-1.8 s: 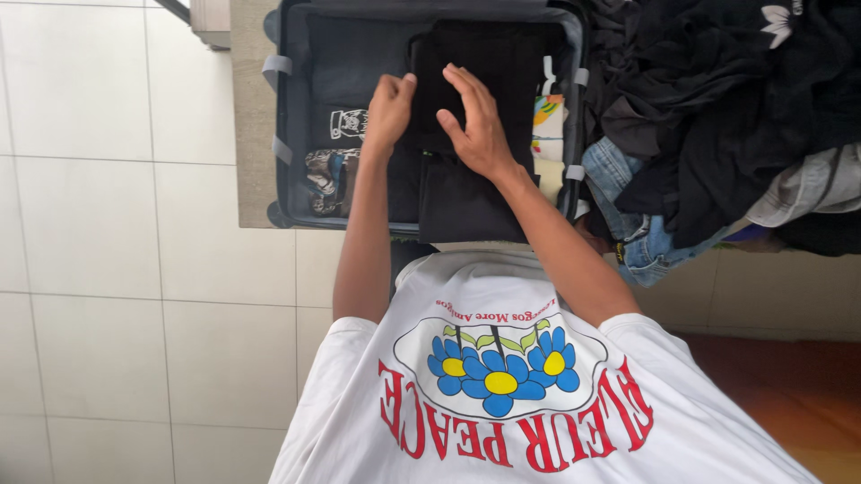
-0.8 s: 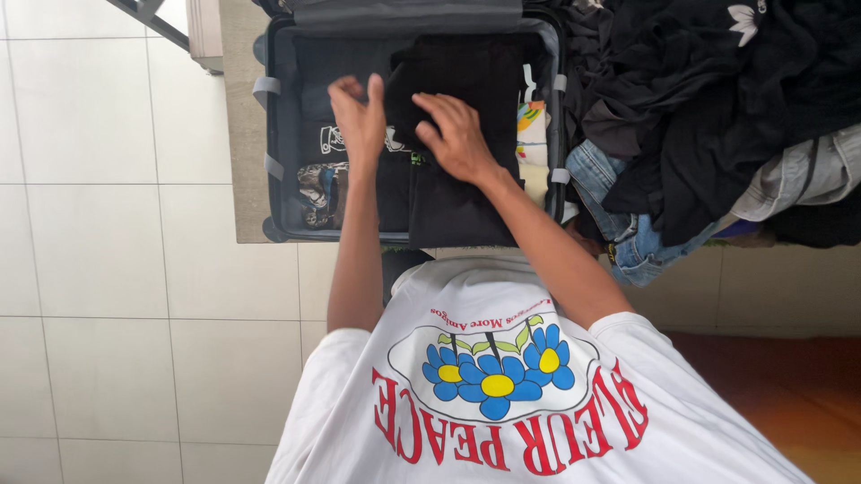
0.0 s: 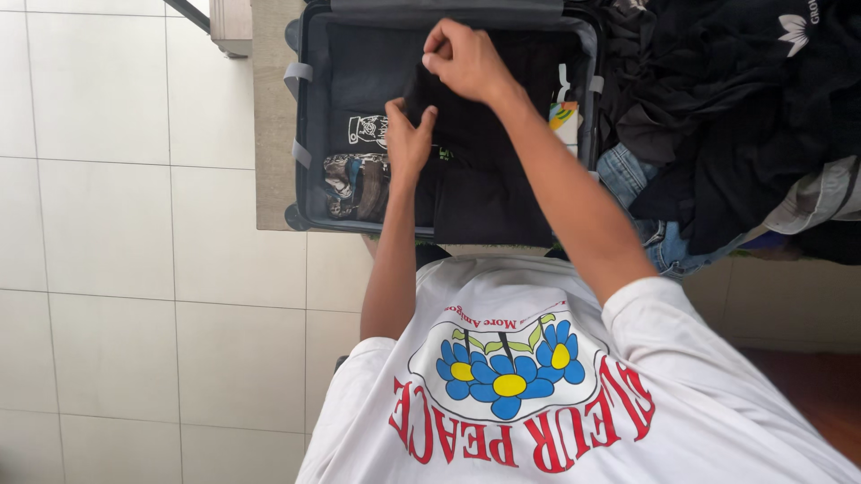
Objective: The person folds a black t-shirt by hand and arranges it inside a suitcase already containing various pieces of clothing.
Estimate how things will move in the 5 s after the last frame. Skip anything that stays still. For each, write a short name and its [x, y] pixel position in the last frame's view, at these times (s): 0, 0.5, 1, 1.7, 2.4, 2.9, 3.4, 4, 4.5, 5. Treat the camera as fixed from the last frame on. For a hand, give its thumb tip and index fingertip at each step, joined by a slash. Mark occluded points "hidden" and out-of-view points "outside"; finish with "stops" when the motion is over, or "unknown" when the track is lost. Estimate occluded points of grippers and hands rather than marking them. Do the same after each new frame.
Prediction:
left hand: [433, 109]/[406, 104] [418, 76]/[407, 66] [413, 60]/[406, 45] [509, 80]/[501, 56] [431, 68]/[401, 46] [438, 42]/[419, 31] [494, 159]/[491, 144] [433, 70]/[431, 45] [448, 58]/[423, 38] [444, 49]/[422, 17]
right hand: [429, 60]/[434, 55] [417, 177]/[403, 136] [420, 150]/[433, 132] [490, 156]/[499, 155] [477, 147]/[483, 121] [464, 127]/[476, 94] [486, 60]/[494, 53] [454, 95]/[455, 80] [463, 73]/[472, 55] [441, 162]/[448, 134]

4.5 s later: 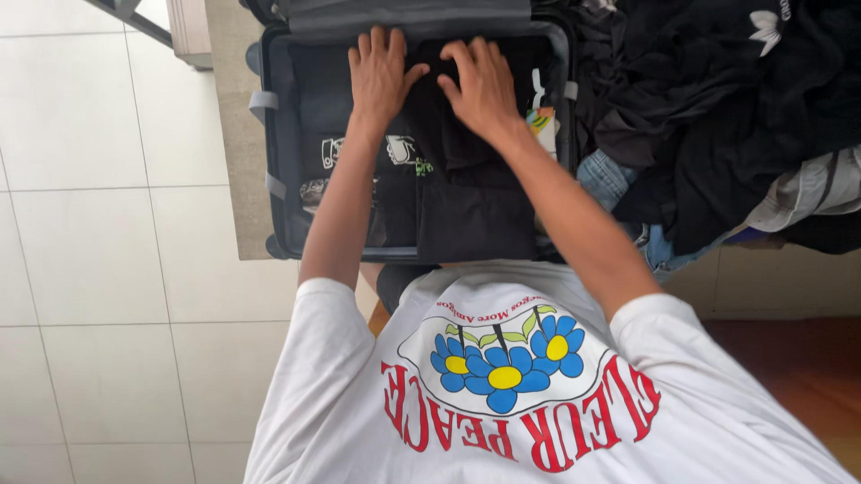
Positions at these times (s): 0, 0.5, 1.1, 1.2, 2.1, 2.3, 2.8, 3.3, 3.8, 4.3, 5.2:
black t-shirt with small green logo: [474, 148] [477, 148] [484, 153] [484, 151] [490, 150] [497, 151] [487, 162] [492, 170] [490, 161] [490, 136] [492, 100]
left hand: [426, 63]/[398, 45] [421, 55]/[395, 24] [439, 86]/[434, 74] [431, 118]/[423, 102] [498, 215]/[474, 174] [493, 261]/[484, 217] [444, 255]/[435, 233] [461, 270]/[447, 238] [439, 225]/[438, 217] [433, 148]/[428, 158] [435, 91]/[430, 101]
right hand: [442, 80]/[450, 61] [427, 173]/[432, 145] [489, 169]/[491, 153] [487, 169]/[488, 153] [462, 92]/[463, 63] [474, 127]/[469, 96] [515, 271]/[508, 239] [513, 274]/[510, 244] [534, 223]/[535, 214] [522, 138]/[536, 132] [537, 87]/[544, 81]

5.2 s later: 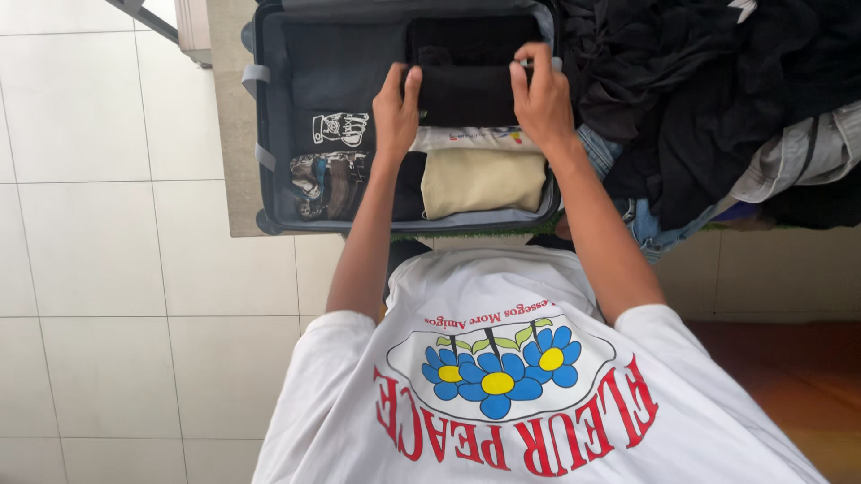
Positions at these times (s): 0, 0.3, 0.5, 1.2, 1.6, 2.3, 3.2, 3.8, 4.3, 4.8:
left hand: [414, 71]/[411, 83] [401, 34]/[405, 62] [389, 33]/[388, 45] [406, 61]/[408, 72] [404, 49]/[404, 57] [405, 55]/[403, 64] [411, 83]/[401, 90] [456, 82]/[443, 47] [455, 79]/[444, 40] [455, 82]/[440, 46]
right hand: [514, 63]/[520, 57] [500, 25]/[508, 18] [502, 29]/[520, 17] [517, 56]/[518, 65] [518, 46]/[517, 60] [521, 48]/[525, 59] [511, 63]/[525, 60] [461, 85]/[490, 47] [450, 93]/[452, 55] [473, 85]/[502, 43]

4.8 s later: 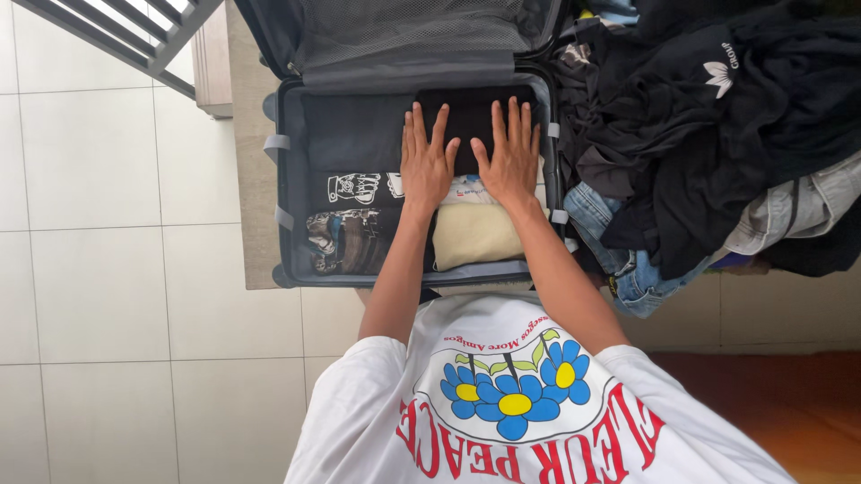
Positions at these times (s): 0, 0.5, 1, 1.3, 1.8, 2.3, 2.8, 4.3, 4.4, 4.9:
left hand: [456, 140]/[442, 108] [463, 146]/[445, 108] [468, 156]/[443, 119] [452, 159]/[415, 128] [470, 159]/[467, 123] stops
right hand: [473, 141]/[500, 104] [483, 146]/[496, 109] [476, 154]/[495, 116] [498, 146]/[515, 116] [472, 155]/[482, 121] [487, 144]/[503, 112] [471, 157]/[480, 124] [480, 151]/[480, 125] stops

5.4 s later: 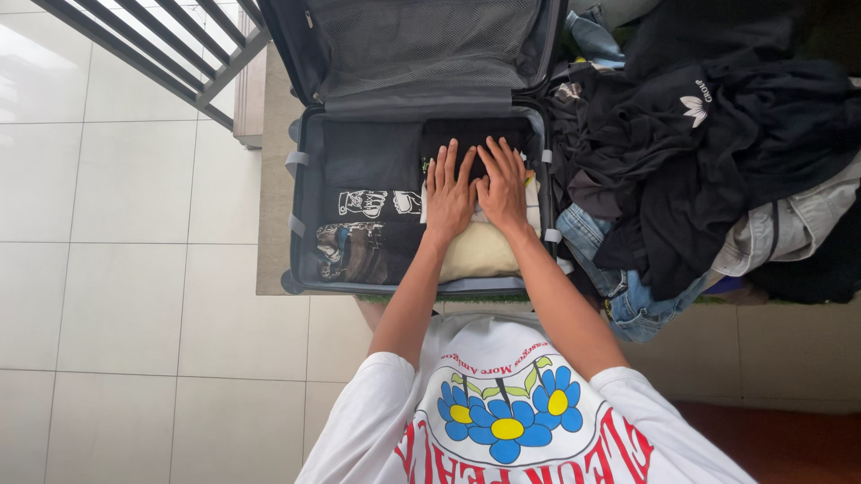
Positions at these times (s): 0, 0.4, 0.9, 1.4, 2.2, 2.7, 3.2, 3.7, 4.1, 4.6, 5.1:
left hand: [476, 180]/[470, 147] [434, 157]/[418, 152] [431, 149]/[427, 157] [435, 151]/[427, 157] [435, 138]/[428, 148] [438, 148]/[429, 155] [466, 170]/[446, 137] [475, 165]/[463, 130] [482, 167]/[474, 137] [441, 151]/[420, 135] [450, 158]/[421, 154]
right hand: [484, 176]/[482, 146] [500, 158]/[528, 133] [511, 153]/[522, 148] [515, 150]/[523, 149] [514, 140]/[525, 144] [519, 139]/[527, 142] [480, 163]/[488, 139] [489, 154]/[496, 128] [487, 159]/[489, 136] [492, 157]/[497, 132] [495, 169]/[525, 135]

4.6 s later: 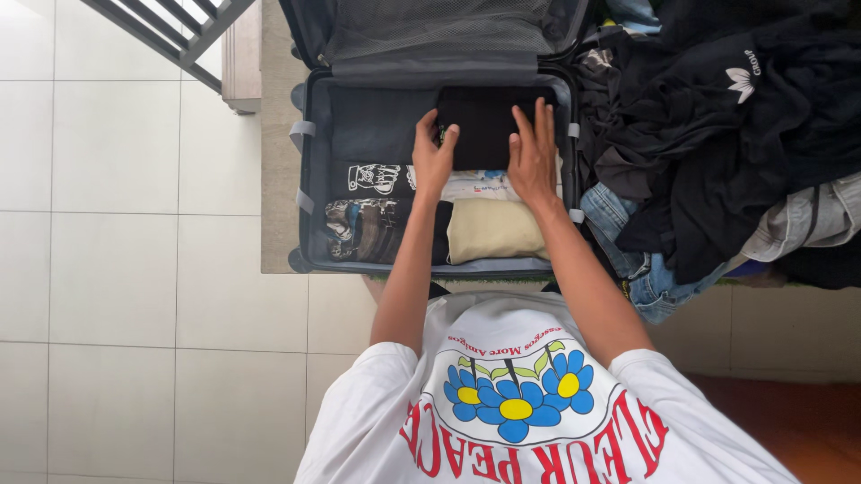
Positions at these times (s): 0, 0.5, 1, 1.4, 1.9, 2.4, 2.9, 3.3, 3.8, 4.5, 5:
black t-shirt with small green logo: [490, 129] [492, 125] [498, 161] [495, 221] [491, 265] [486, 258] [434, 248] [380, 237] stops
left hand: [458, 128]/[435, 109] [465, 135]/[433, 129] [449, 146]/[447, 148] [456, 204]/[445, 204] [441, 253]/[446, 223] [434, 234]/[440, 224] [383, 217]/[385, 216] [326, 205]/[321, 211] [320, 204]/[313, 214] [312, 203]/[313, 213] [311, 205]/[311, 214]
right hand: [513, 135]/[518, 109] [514, 149]/[548, 113] [535, 163]/[531, 152] [535, 230]/[532, 195] [541, 269]/[511, 220] [537, 222]/[519, 218] [488, 218]/[484, 212] [415, 211]/[419, 207] [410, 217]/[418, 203] [411, 209]/[419, 203] [419, 203]/[425, 204]

